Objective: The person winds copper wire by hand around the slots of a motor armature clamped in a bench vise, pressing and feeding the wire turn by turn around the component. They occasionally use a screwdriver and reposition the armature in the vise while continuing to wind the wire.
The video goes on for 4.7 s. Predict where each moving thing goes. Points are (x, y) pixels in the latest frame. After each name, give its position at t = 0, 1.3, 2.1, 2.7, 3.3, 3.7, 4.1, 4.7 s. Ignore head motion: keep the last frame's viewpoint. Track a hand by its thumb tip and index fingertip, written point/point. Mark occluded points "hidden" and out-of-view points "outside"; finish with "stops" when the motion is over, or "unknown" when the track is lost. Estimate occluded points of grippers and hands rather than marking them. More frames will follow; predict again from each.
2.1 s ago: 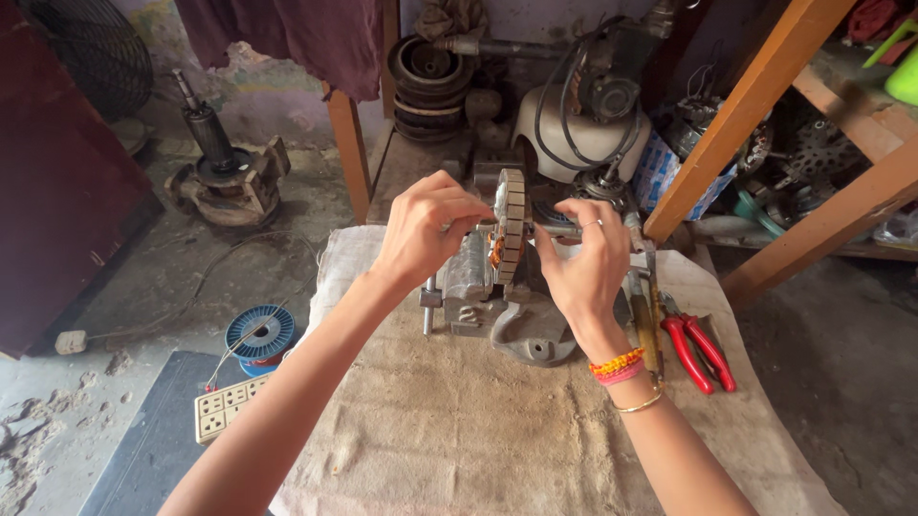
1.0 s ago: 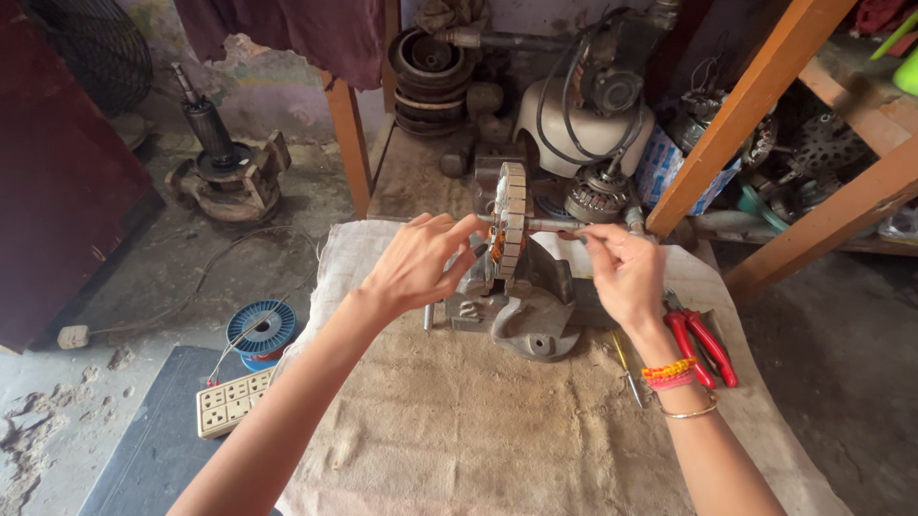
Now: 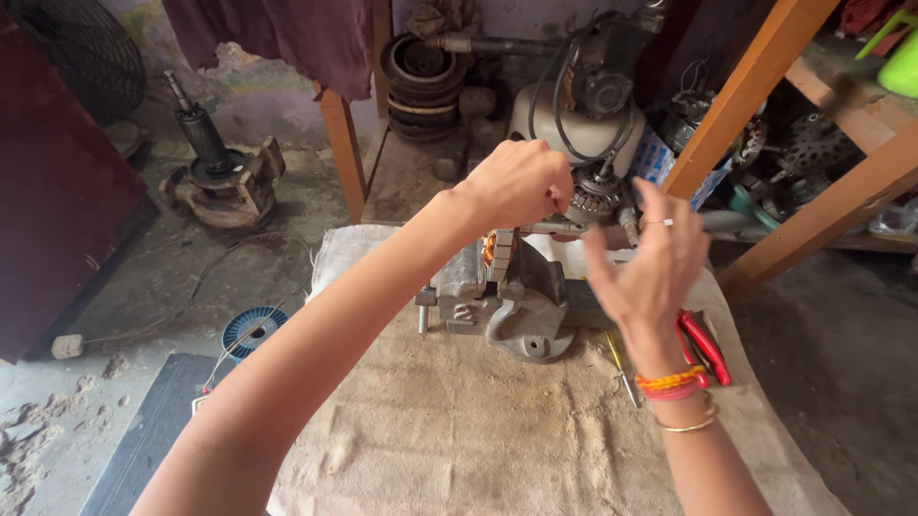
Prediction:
thin copper wire: (552, 212) (508, 231) (513, 240) (546, 242) (578, 240) (598, 223) (547, 221) (504, 225)
left hand: (545, 201)/(558, 208) (463, 236)/(475, 226) (458, 246)/(476, 238) (469, 250)/(484, 222) (493, 241)/(496, 207) (541, 212)/(552, 217) (545, 213)/(562, 207) (468, 219)/(475, 212)
right hand: (589, 226)/(641, 188) (543, 238)/(551, 225) (541, 249)/(539, 242) (601, 254)/(599, 248) (658, 246)/(659, 244) (654, 230)/(667, 222) (532, 226)/(595, 178) (539, 231)/(552, 220)

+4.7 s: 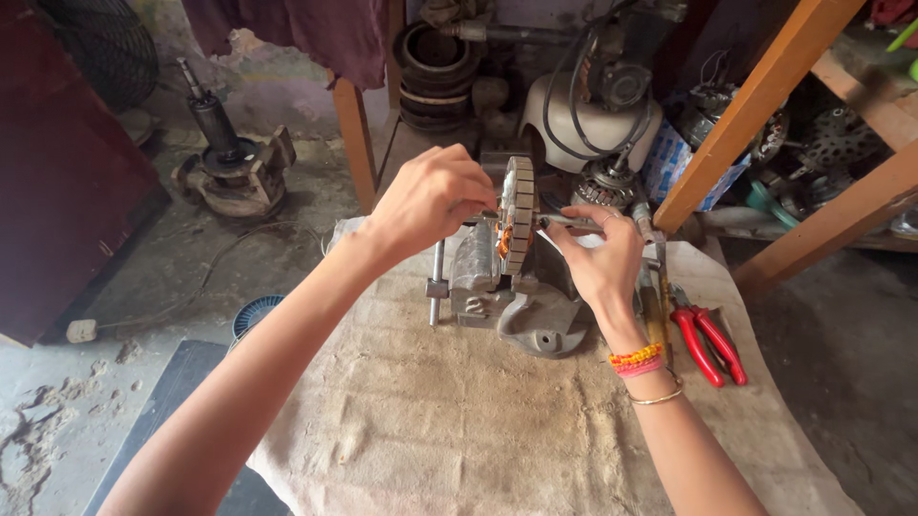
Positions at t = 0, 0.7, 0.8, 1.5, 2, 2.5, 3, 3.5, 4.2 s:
thin copper wire: (516, 218) (521, 229) (524, 232) (550, 232) (581, 240) (613, 215) (558, 211) (548, 211) (514, 223)
left hand: (481, 212)/(488, 204) (471, 230)/(478, 220) (465, 233)/(479, 227) (476, 240)/(490, 226) (467, 240)/(491, 214) (548, 217)/(554, 221) (556, 202)/(567, 205) (540, 209)/(558, 200) (484, 223)/(496, 212)
right hand: (552, 225)/(565, 214) (569, 243)/(560, 234) (570, 249)/(557, 240) (604, 247)/(591, 239) (657, 256)/(640, 245) (690, 220)/(674, 208) (611, 220)/(666, 175) (545, 227)/(624, 176) (558, 229)/(570, 202)

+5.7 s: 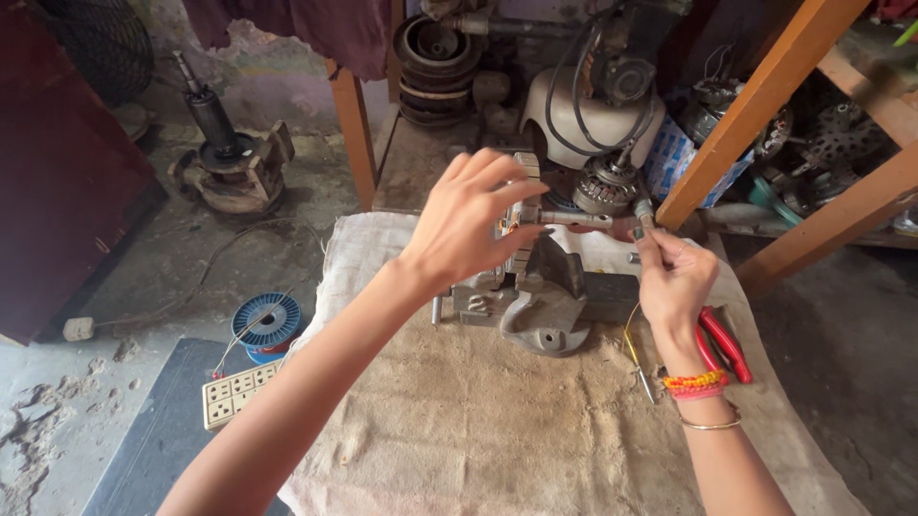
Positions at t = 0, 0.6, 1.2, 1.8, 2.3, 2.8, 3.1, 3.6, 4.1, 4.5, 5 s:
thin copper wire: (585, 229) (607, 217) (564, 222) (538, 206) (520, 215) (522, 234) (539, 233) (578, 232) (569, 212) (543, 202) (529, 200)
left hand: (533, 234)/(538, 190) (554, 209)/(560, 216) (564, 215)/(579, 212) (514, 196)/(530, 182) (476, 213)/(487, 202) (473, 231)/(480, 222) (492, 237)/(497, 227) (543, 246)/(549, 217) (570, 206)/(582, 201) (527, 199)/(536, 185) (488, 203)/(504, 191)
right hand: (641, 235)/(638, 228) (649, 215)/(649, 214) (542, 224)/(606, 175) (554, 224)/(585, 196) (548, 225)/(570, 199) (555, 246)/(552, 232) (587, 249)/(571, 234) (639, 241)/(618, 231) (550, 219)/(615, 161) (552, 214)/(567, 200) (555, 212)/(554, 204)

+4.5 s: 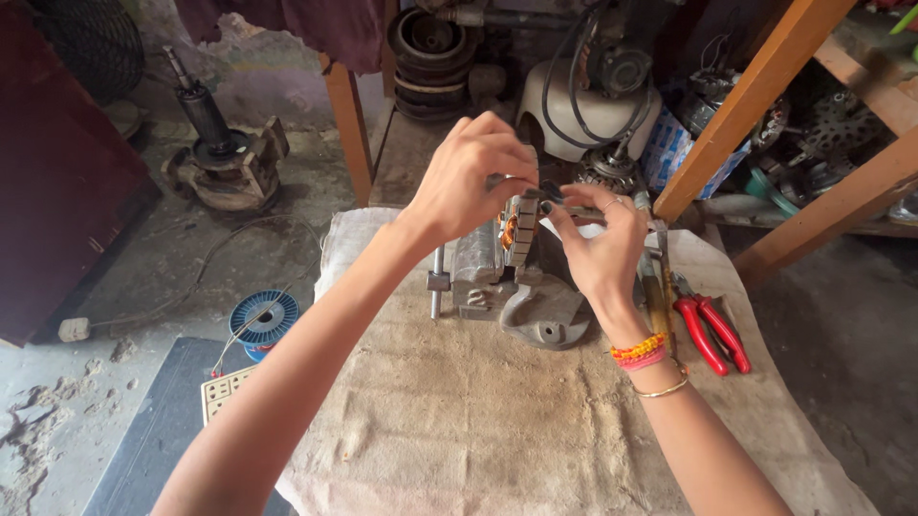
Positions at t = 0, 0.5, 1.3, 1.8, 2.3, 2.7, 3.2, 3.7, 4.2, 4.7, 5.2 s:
thin copper wire: (541, 195) (527, 193) (523, 199) (532, 208) (557, 211) (587, 213) (612, 197) (573, 186) (537, 181) (527, 179) (520, 203)
left hand: (525, 192)/(533, 178) (486, 196)/(502, 184) (481, 204)/(486, 195) (483, 218)/(493, 210) (503, 215)/(507, 204) (511, 200)/(509, 170) (570, 177)/(582, 181) (573, 172)/(592, 168) (507, 182)/(523, 165) (489, 177)/(501, 163) (465, 215)/(476, 204)
right hand: (550, 207)/(565, 193) (553, 205)/(552, 197) (562, 204)/(553, 195) (570, 211)/(562, 207) (598, 216)/(589, 215) (644, 223)/(633, 220) (644, 200)/(645, 185) (563, 195)/(578, 165) (557, 196)/(574, 181) (556, 190)/(572, 177) (566, 216)/(556, 200)

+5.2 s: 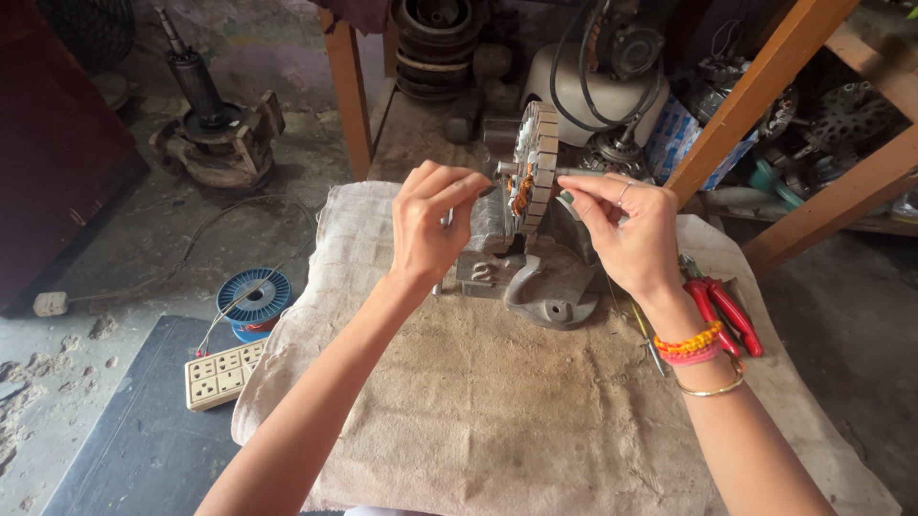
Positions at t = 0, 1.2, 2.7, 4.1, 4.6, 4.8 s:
thin copper wire: (528, 179) (568, 190) (578, 149) (545, 175) (557, 177) (560, 177)
left hand: (470, 191)/(482, 179) (505, 193)/(513, 174) (578, 137)/(591, 130) (489, 183)/(502, 172) (493, 182)/(509, 172) (494, 182)/(511, 171)
right hand: (575, 193)/(565, 177) (637, 200)/(620, 195) (569, 164)/(575, 155) (587, 188)/(583, 179) (608, 186)/(601, 182) (610, 183)/(603, 181)

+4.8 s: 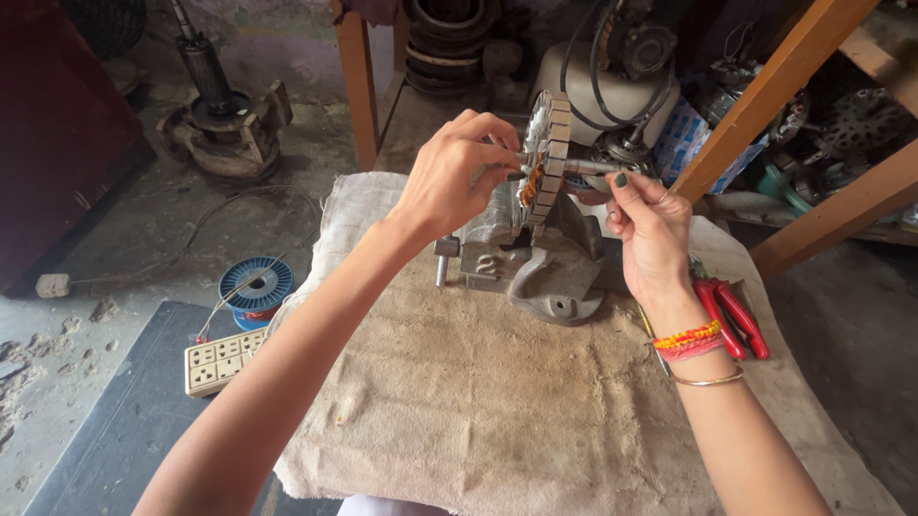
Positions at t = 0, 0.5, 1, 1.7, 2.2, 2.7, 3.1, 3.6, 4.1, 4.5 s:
thin copper wire: (568, 173) (597, 191) (643, 151) (565, 140) (551, 142) (566, 144) (565, 169) (568, 183) (595, 185) (641, 141)
left hand: (502, 177)/(518, 166) (521, 146)/(521, 115) (581, 144)/(595, 152) (543, 129)/(561, 122) (504, 138)/(521, 128) (493, 151)/(508, 138) (499, 170)/(515, 160) (506, 181)/(521, 168) (523, 154)/(533, 124) (595, 146)/(609, 149)
right hand: (618, 181)/(611, 179) (660, 194)/(660, 190) (694, 150)/(700, 141) (578, 161)/(602, 146) (579, 158)/(574, 148) (608, 160)/(604, 149) (611, 183)/(605, 174) (615, 194)/(610, 187) (646, 196)/(646, 189) (685, 140)/(686, 133)

